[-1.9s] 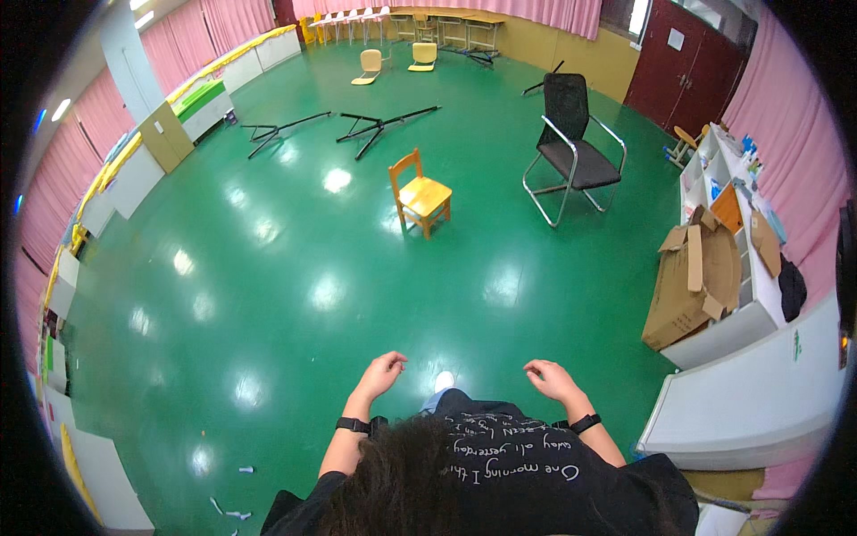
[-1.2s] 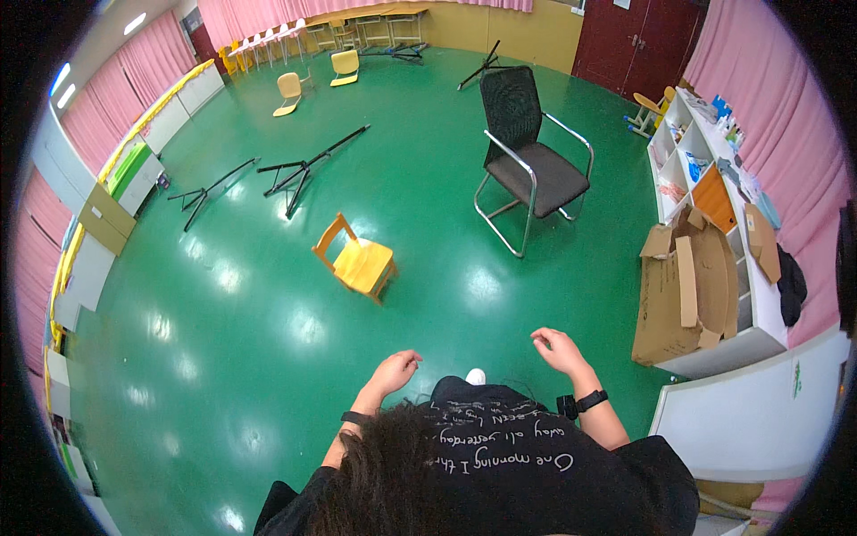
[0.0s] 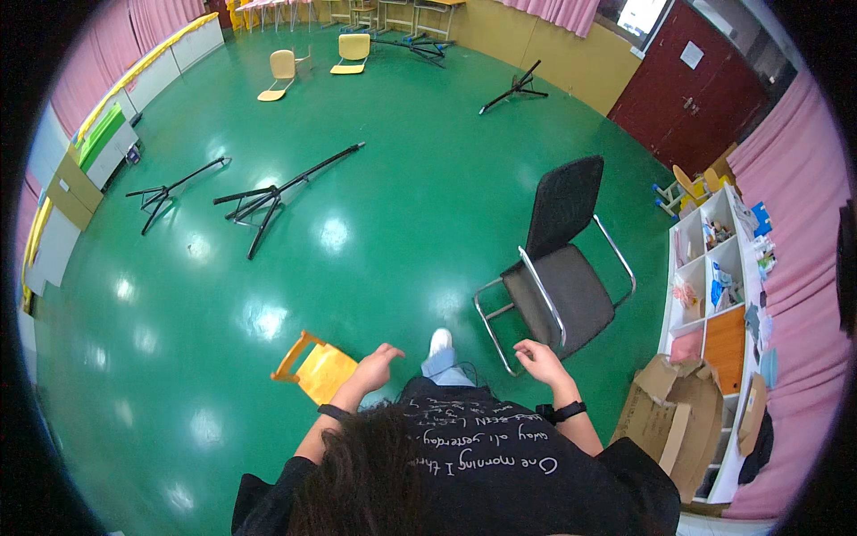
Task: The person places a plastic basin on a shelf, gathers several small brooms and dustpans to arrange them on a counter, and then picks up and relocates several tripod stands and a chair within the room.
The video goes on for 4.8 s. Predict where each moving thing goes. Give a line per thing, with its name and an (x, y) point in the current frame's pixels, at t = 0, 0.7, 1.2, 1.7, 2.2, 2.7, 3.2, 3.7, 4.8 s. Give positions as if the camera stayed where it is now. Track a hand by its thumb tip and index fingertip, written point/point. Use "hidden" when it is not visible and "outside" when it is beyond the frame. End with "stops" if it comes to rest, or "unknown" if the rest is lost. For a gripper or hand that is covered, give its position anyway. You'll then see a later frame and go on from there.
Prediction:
left hand: (384, 364)/(400, 355) (346, 213)/(354, 204) (352, 131)/(361, 128) (369, 79)/(375, 78) (365, 61)/(369, 61) (379, 39)/(384, 39) (382, 27)/(385, 27) (371, 15)/(373, 16) (374, 24)/(376, 24)
right hand: (518, 353)/(517, 348) (443, 174)/(442, 174) (432, 102)/(432, 103) (442, 62)/(442, 63) (425, 42)/(425, 44) (430, 33)/(431, 35) (413, 21)/(413, 23) (405, 9)/(406, 10) (381, 29)/(382, 30)

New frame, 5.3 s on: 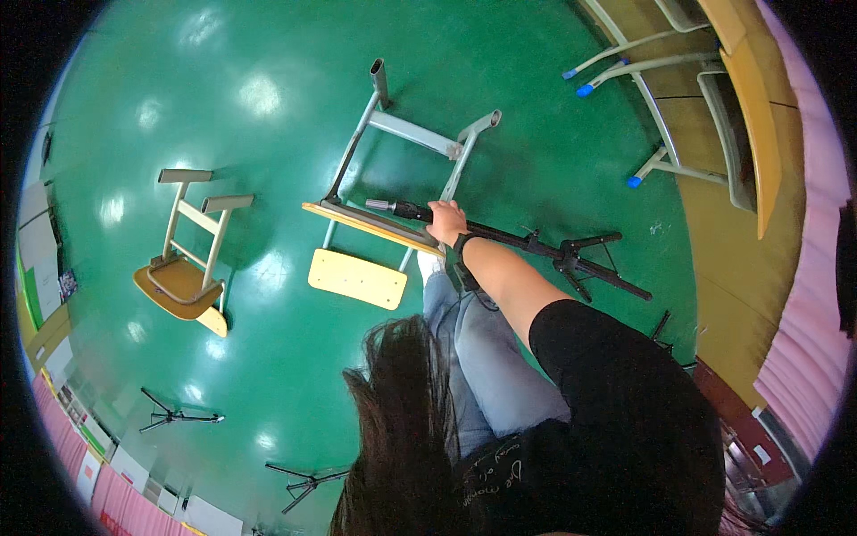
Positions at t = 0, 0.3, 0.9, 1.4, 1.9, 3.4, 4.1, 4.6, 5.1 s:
black tripod stand: (536, 247) (546, 244) (586, 270) (678, 306) (694, 353) (762, 260) (764, 251) stops
left hand: (422, 394)/(428, 375) (432, 395)/(436, 377) (411, 365)/(420, 350) (507, 331)/(523, 330) (680, 349)/(681, 350) (649, 201)/(641, 194) (686, 225)/(681, 222) (679, 182)/(676, 179) (700, 203)/(696, 200)
right hand: (432, 226)/(433, 205) (430, 219)/(434, 205) (499, 259)/(508, 245) (702, 354)/(715, 348) (739, 399)/(736, 402) (802, 278)/(801, 283) (799, 264)/(799, 266) (787, 282)/(786, 286) (739, 362)/(733, 361)

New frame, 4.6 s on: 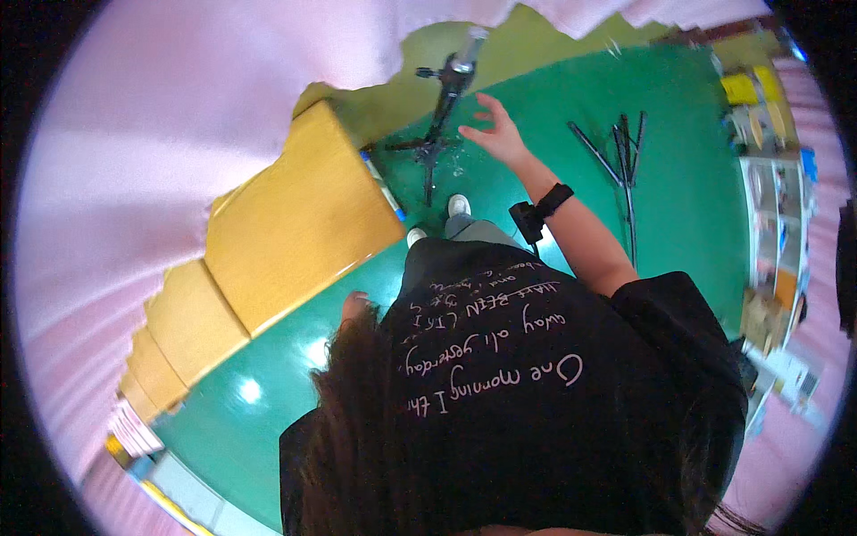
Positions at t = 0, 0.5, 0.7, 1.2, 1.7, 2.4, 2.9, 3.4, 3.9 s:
left hand: (366, 303)/(366, 296) (382, 264)/(382, 262) (424, 252)/(422, 250) (554, 221)/(549, 219) (593, 192)/(589, 192) (650, 198)/(648, 200) (655, 226)/(656, 222) (647, 214)/(650, 215) (656, 218)/(659, 205)
right hand: (460, 130)/(479, 95) (581, 227)/(586, 214) (615, 252)/(618, 241) (662, 300)/(660, 296) (677, 307)/(673, 305) (691, 297)/(687, 296) (663, 282)/(659, 282) (625, 258)/(622, 259) (614, 249)/(613, 249)

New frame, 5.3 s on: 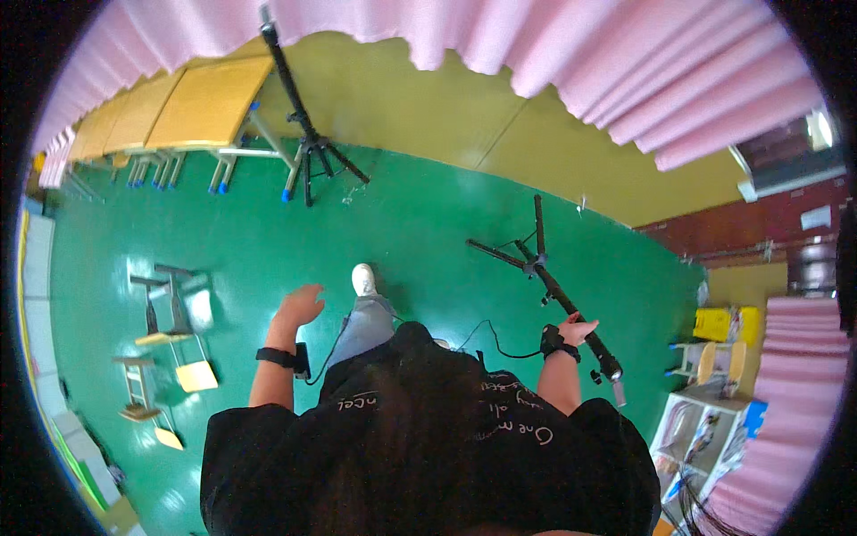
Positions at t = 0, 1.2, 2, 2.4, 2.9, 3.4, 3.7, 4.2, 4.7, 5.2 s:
black tripod stand: (548, 279) (449, 124) (440, 103) (433, 105) (433, 105) (433, 105) (433, 105) hidden hidden hidden
left hand: (322, 301)/(320, 289) (276, 219)/(276, 215) (265, 146)/(265, 149) (260, 124)/(264, 124) (301, 131)/(309, 132) (372, 167)/(377, 169) (423, 208)/(427, 210) (498, 298)/(499, 298) (510, 426)/(510, 421) (471, 531)/(470, 530)
right hand: (599, 324)/(585, 322) (483, 73)/(486, 79) (468, 58)/(471, 71) (451, 70)/(475, 86) (461, 178)/(466, 193) (433, 341)/(431, 339) (382, 420)/(383, 406) (370, 506)/(378, 502) (262, 479)/(260, 482) outside

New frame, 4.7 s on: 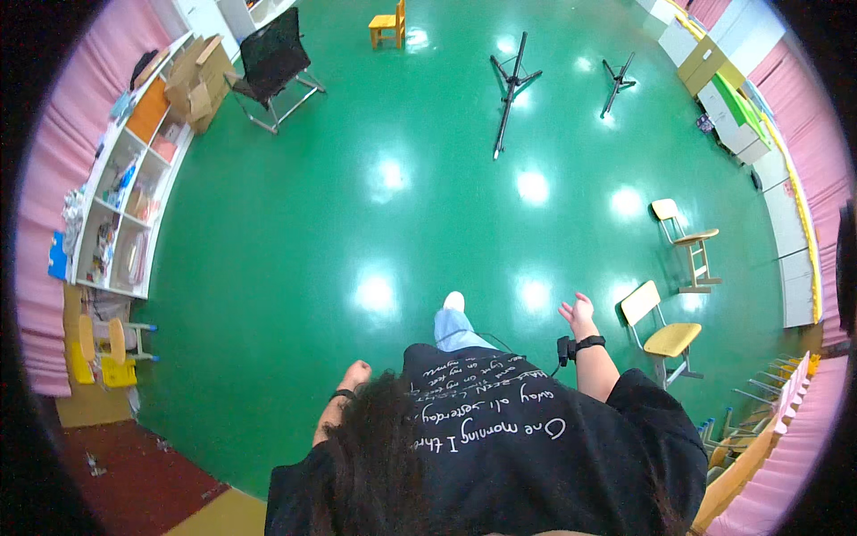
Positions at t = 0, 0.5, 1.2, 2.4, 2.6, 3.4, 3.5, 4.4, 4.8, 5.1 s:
black tripod stand: (510, 94) (510, 94) (510, 94) (510, 94) (510, 94) (515, 99) (513, 98) (524, 55) (519, 37) (518, 18)
left hand: (368, 368)/(366, 370) (391, 259)/(390, 256) (407, 105)/(401, 109) (458, 58)/(456, 59) (461, 61)/(458, 63) (482, 72)/(482, 71) (480, 72)/(480, 72) (477, 50)/(478, 52) (510, 16)/(517, 9) (512, 10)/(520, 5)
right hand: (575, 301)/(576, 292) (532, 219)/(533, 215) (547, 132)/(544, 135) (539, 86)/(539, 89) (524, 94)/(523, 98) (505, 129)/(509, 133) (501, 129)/(505, 133) (519, 73)/(522, 78) (514, 36)/(514, 39) (515, 25)/(515, 28)

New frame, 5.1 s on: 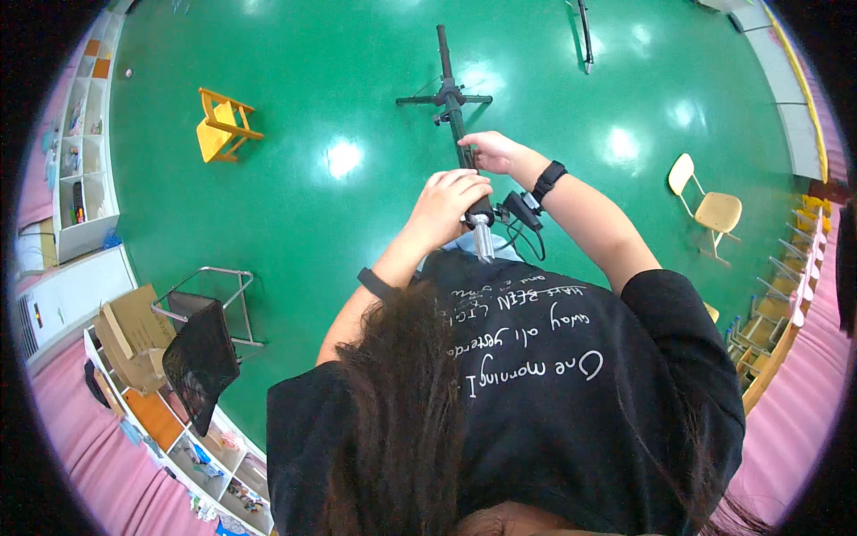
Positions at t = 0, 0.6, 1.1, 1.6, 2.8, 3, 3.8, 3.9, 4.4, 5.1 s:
black tripod stand: (455, 118) (481, 108) (480, 114) (546, 149) (602, 380) (564, 383) (534, 457) (542, 469) (576, 507) (587, 529)
left hand: (472, 215)/(487, 190) (506, 171)/(510, 146) (517, 188)/(523, 163) (450, 199)/(466, 189) (614, 270)/(614, 273) (616, 303)/(615, 306) (608, 427)/(607, 443) (606, 434)/(605, 449) (605, 449)/(608, 456) (608, 472)/(609, 472)
right hand: (459, 144)/(460, 146) (521, 158)/(503, 123) (477, 163)/(471, 137) (607, 160)/(618, 165) (563, 410)/(558, 411) (529, 417)/(526, 418) (513, 489)/(511, 492) (520, 498)/(518, 500) (551, 522)/(548, 526) (571, 530)/(568, 531)

